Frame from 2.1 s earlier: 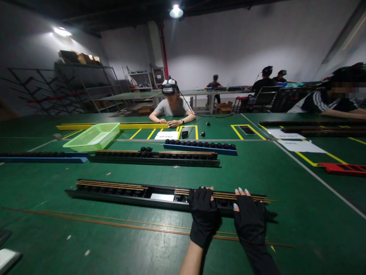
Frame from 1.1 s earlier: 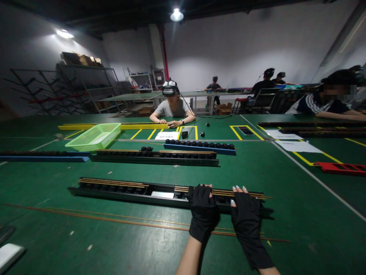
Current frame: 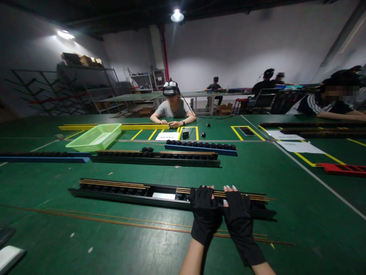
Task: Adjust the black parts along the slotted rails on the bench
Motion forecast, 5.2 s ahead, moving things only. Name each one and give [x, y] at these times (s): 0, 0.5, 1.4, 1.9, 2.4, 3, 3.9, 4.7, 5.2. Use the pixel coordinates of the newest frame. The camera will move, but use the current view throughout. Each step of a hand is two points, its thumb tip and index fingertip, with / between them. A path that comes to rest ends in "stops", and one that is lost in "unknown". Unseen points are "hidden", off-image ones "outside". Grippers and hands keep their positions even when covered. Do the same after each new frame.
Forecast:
left hand: [210, 197]/[214, 189] [210, 197]/[214, 189] [212, 197]/[215, 189] [211, 198]/[215, 189] [211, 197]/[214, 189] [210, 196]/[214, 189] [204, 192]/[205, 183] stops
right hand: [227, 202]/[224, 189] [226, 201]/[224, 190] [226, 202]/[225, 188] [217, 205]/[216, 189] stops

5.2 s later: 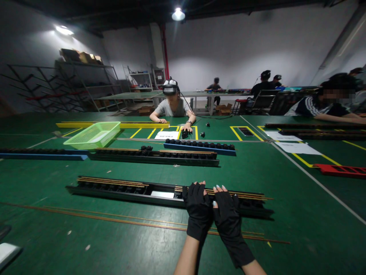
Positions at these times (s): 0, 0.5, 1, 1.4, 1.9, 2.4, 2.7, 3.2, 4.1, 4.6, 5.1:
left hand: [202, 191]/[204, 183] [194, 191]/[198, 184] [187, 188]/[190, 181] [186, 188]/[190, 181] [187, 188]/[190, 182] [191, 190]/[195, 183] [195, 189]/[199, 183] stops

